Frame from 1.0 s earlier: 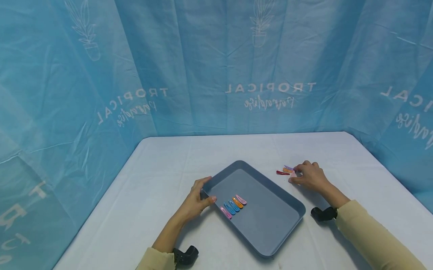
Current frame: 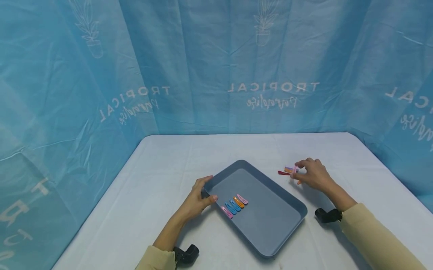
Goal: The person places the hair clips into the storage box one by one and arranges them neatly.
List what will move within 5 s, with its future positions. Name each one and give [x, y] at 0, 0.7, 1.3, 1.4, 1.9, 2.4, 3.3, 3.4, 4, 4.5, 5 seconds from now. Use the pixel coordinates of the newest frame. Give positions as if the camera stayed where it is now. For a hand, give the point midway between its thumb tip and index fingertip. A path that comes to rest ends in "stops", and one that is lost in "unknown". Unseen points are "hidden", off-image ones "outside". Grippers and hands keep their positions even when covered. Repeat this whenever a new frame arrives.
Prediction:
light pink hair clip: [294, 171] [283, 164] [266, 170] [264, 171] [253, 179] [248, 185] [246, 190] [246, 190] [245, 194] stops
right hand: [288, 170] [277, 164] [260, 171] [257, 172] [247, 179] [242, 184] [239, 190] [239, 191] [239, 194] stops

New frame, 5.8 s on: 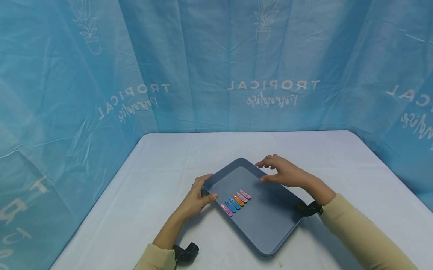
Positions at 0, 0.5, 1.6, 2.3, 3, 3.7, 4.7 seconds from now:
orange hair clip: hidden hidden hidden [300, 178] [301, 178] [301, 178] [296, 171]
right hand: [253, 173] [270, 167] [292, 175] [296, 180] [296, 177] [295, 177] [289, 171]

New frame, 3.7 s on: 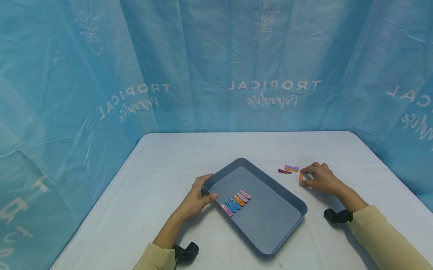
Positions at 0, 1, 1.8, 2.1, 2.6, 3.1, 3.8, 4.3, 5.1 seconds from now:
orange hair clip: [301, 178] [296, 171] [278, 165] [271, 167] [260, 171] [255, 179] [253, 186] [250, 190] [249, 191]
right hand: [295, 177] [289, 171] [271, 165] [265, 166] [254, 172] [248, 178] [245, 185] [243, 189] [243, 191]

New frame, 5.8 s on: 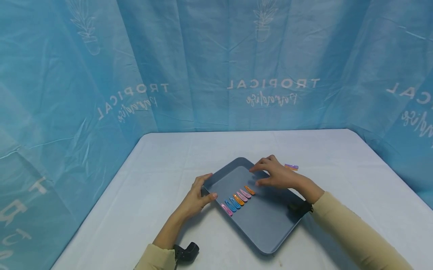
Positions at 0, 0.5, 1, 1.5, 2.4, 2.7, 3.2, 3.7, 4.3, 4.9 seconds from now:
dark red hair clip: [284, 170] [284, 170] [284, 170] [284, 170] [283, 170] [284, 170] [283, 169] [283, 168] [278, 161] [267, 163]
right hand: [248, 178] [264, 166] [278, 165] [283, 173] [281, 173] [279, 171] [278, 169] [278, 168] [272, 162] [262, 165]

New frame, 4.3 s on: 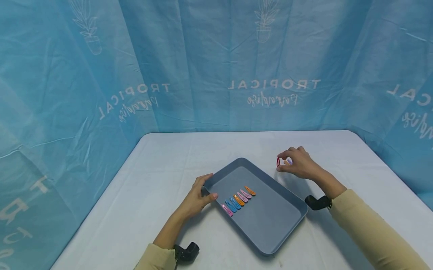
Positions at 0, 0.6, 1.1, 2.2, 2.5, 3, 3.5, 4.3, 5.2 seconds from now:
dark red hair clip: [278, 162] [268, 164] [259, 170] [256, 182] [254, 184] [253, 186] stops
right hand: [272, 163] [262, 165] [254, 171] [249, 182] [248, 184] [247, 187] [247, 188] [249, 182] [265, 162]

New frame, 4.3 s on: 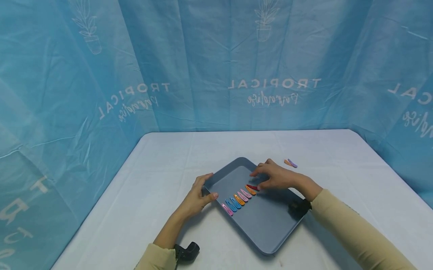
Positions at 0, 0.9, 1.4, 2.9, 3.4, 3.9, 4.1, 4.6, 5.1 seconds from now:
right hand: [249, 182] [265, 161] [278, 159] [289, 162] [286, 162] [285, 162] [285, 163] [285, 162] [281, 160]

